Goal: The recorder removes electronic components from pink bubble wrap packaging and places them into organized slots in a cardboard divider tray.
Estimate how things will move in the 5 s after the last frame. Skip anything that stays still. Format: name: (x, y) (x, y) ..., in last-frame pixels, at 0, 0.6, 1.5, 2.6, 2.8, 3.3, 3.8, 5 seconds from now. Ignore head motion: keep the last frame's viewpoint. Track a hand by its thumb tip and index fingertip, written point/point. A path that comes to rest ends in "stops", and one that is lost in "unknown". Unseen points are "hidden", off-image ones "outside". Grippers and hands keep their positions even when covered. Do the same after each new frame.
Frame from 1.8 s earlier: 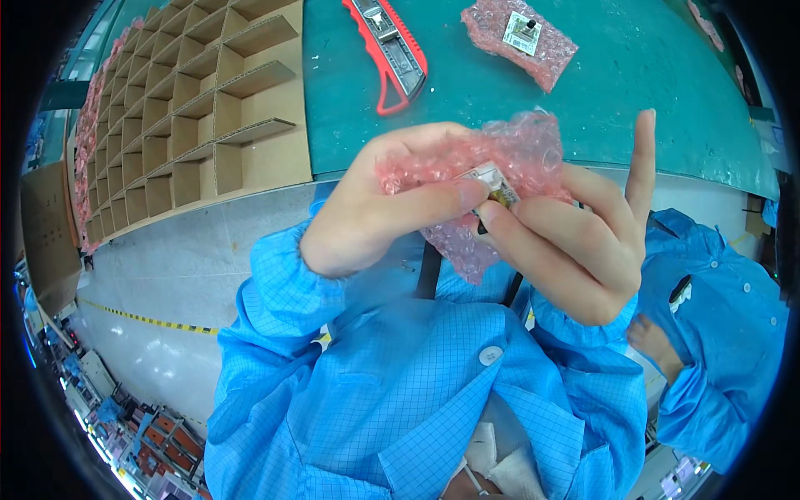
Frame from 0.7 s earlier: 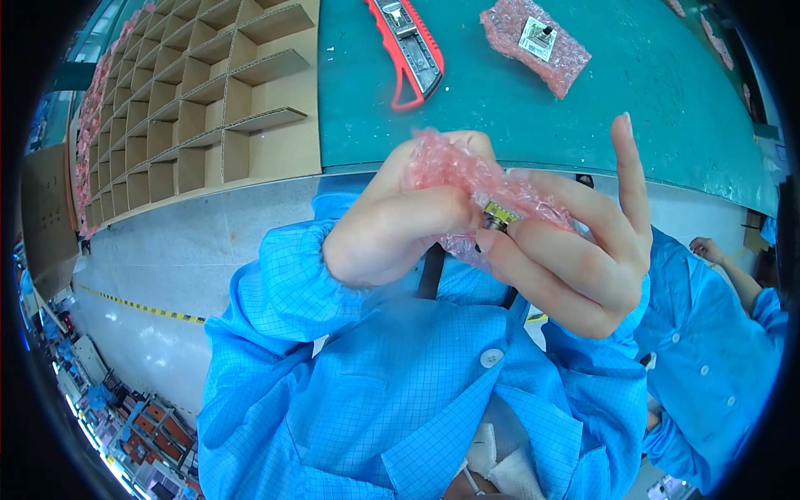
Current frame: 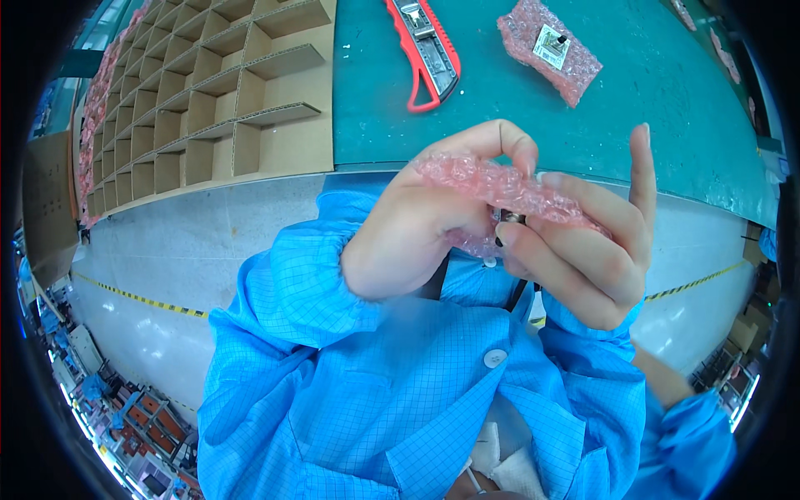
small circuit board with knob: (508, 219) (509, 211) (507, 222) (530, 246) (535, 247) (537, 225) (642, 224) (542, 195)
pink bubble wrap bag: (500, 194) (500, 188) (508, 199) (533, 207) (536, 209) (532, 201) (638, 197) (505, 214)
left hand: (489, 227)/(525, 178) (486, 218)/(525, 170) (488, 223)/(525, 155) (533, 223)/(540, 157) (536, 230)/(546, 157) (519, 243)/(542, 153) (543, 172)/(563, 115) (492, 189)/(519, 140)
right hand: (501, 252)/(510, 236) (501, 247)/(509, 233) (508, 230)/(509, 232) (522, 260)/(546, 242) (520, 264)/(546, 241) (533, 232)/(560, 234) (580, 209)/(586, 213) (578, 192)/(563, 150)

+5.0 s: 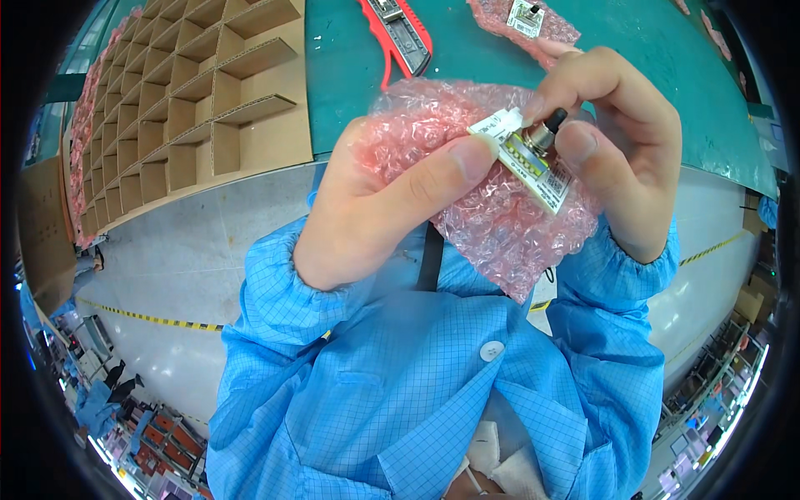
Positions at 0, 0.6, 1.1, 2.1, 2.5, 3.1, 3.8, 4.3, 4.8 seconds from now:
small circuit board with knob: (525, 157) (507, 148) (494, 135) (548, 127) (543, 131) (542, 40) outside hidden hidden
pink bubble wrap bag: (488, 181) (480, 199) (474, 188) (444, 147) (445, 148) (502, 30) outside hidden hidden
left hand: (467, 152)/(497, 106) (424, 111)/(494, 105) (391, 97)/(484, 92) (456, 201)/(493, 142) (447, 204)/(485, 131) (475, 185)/(454, 88) (487, 141)/(507, 83) (495, 217)/(535, 209) (64, 147)/(63, 138)
right hand: (564, 150)/(543, 110) (537, 111)/(516, 92) (512, 101)/(500, 87) (540, 129)/(520, 101) (537, 133)/(514, 107) (508, 121)/(516, 107) outside outside (239, 29)/(190, 38)

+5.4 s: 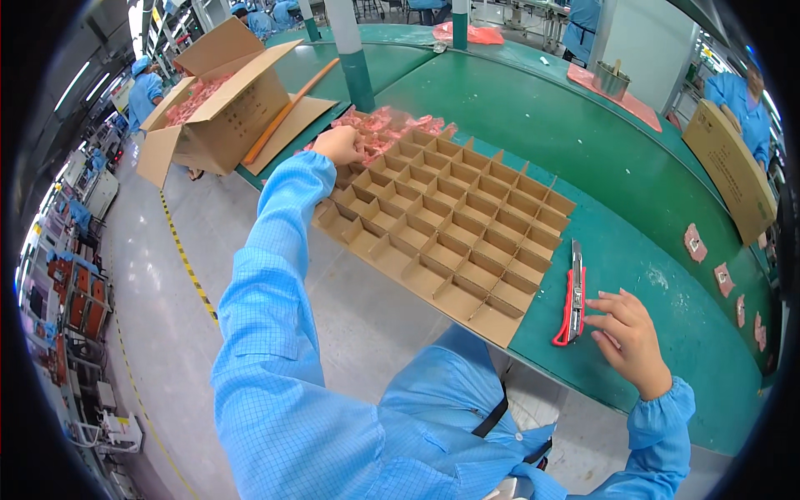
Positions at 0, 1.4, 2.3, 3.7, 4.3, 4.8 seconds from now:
small circuit board with knob: hidden (550, 375) (570, 393) stops
pink bubble wrap bag: (359, 146) (559, 375) (570, 387) (572, 386) (569, 394) (574, 389)
left hand: (359, 157)/(356, 154) (550, 349)/(569, 339) (565, 388)/(572, 358) (554, 368)/(577, 352) (550, 375)/(579, 379) (548, 371)/(581, 372)
right hand: (600, 335)/(593, 323) (563, 415)/(569, 412) (589, 407)/(596, 386) (559, 414)/(586, 404) (552, 411)/(579, 402) (561, 414)/(600, 411)

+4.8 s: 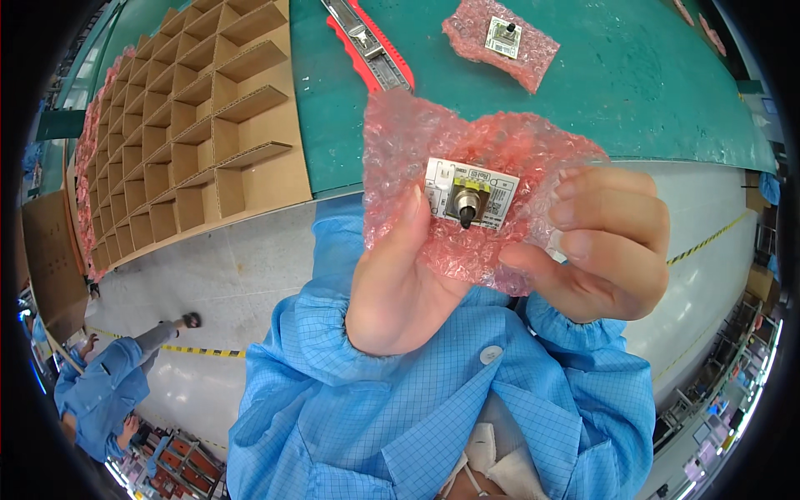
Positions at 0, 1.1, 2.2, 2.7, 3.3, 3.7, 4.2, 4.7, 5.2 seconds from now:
small circuit board with knob: (470, 195) (489, 172) (546, 141) (543, 134) (498, 188) (466, 133) outside outside outside
pink bubble wrap bag: (478, 194) (464, 177) (476, 220) (473, 213) (476, 202) (466, 134) outside outside outside
left hand: (395, 191)/(479, 143) (406, 199)/(470, 138) (394, 236)/(485, 164) (391, 233)/(486, 161) (405, 192)/(493, 119) (448, 110)/(470, 62) (204, 346)/(265, 266) (95, 203)/(93, 199) (102, 193)/(97, 196)
right hand: (486, 259)/(573, 234) (508, 152)/(514, 139) (569, 144)/(499, 97) (566, 128)/(501, 99) (530, 186)/(539, 164) (490, 130)/(486, 105) outside outside outside

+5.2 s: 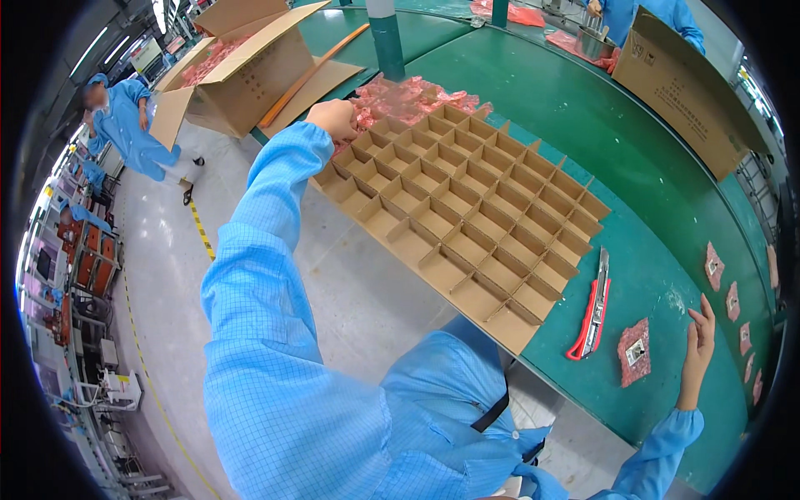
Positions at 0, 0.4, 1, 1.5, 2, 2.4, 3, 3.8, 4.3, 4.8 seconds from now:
small circuit board with knob: (635, 351) (635, 351) (634, 350) (633, 339) (631, 342) (629, 343) (627, 346) (653, 379) (669, 394) (676, 407)
left hand: (355, 137)/(347, 130) (341, 128)/(335, 123) (326, 127)/(316, 122) (307, 108)/(301, 109) (303, 100)/(296, 104) (303, 100)/(297, 106) (421, 109)/(419, 104) (471, 108)/(474, 107) (314, 112)/(307, 112) (319, 113)/(313, 113)
right hand: (695, 325)/(693, 315) (673, 354)/(672, 340) (632, 350)/(635, 345) (644, 331)/(640, 333) (643, 327)/(639, 330) unknown

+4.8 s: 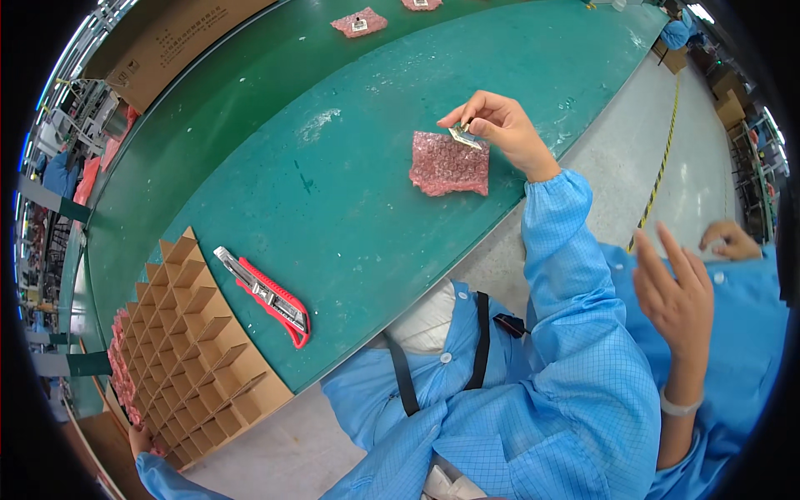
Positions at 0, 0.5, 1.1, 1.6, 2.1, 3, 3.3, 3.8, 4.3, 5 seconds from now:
small circuit board with knob: (466, 136) (500, 107) (511, 91) (583, 128) stops
pink bubble wrap bag: (450, 164) (450, 164) (450, 164) (441, 163) (458, 185) stops
small circuit board with knob: hidden hidden hidden hidden hidden (388, 297) (393, 286) (371, 290) (387, 294) (390, 312)
pink bubble wrap bag: hidden hidden hidden (136, 438) (381, 330) (378, 299) (384, 297) (373, 302) (394, 303) (374, 331)
left hand: (145, 423)/(146, 428) (144, 430)/(146, 433) (134, 431)/(137, 432) (154, 420)/(146, 401) (374, 347)/(361, 329) (369, 299)/(363, 243) (353, 287)/(374, 243) (372, 302)/(365, 252) (398, 320)/(376, 266) (347, 340)/(373, 279)
right hand: (466, 124)/(465, 124) (504, 91)/(491, 92) (528, 100)/(492, 90) (478, 157)/(465, 137) (459, 333)/(417, 277) (400, 301)/(382, 258) (432, 315)/(421, 298) (422, 330)/(415, 308) (419, 295)/(401, 281) (407, 326)/(405, 298)

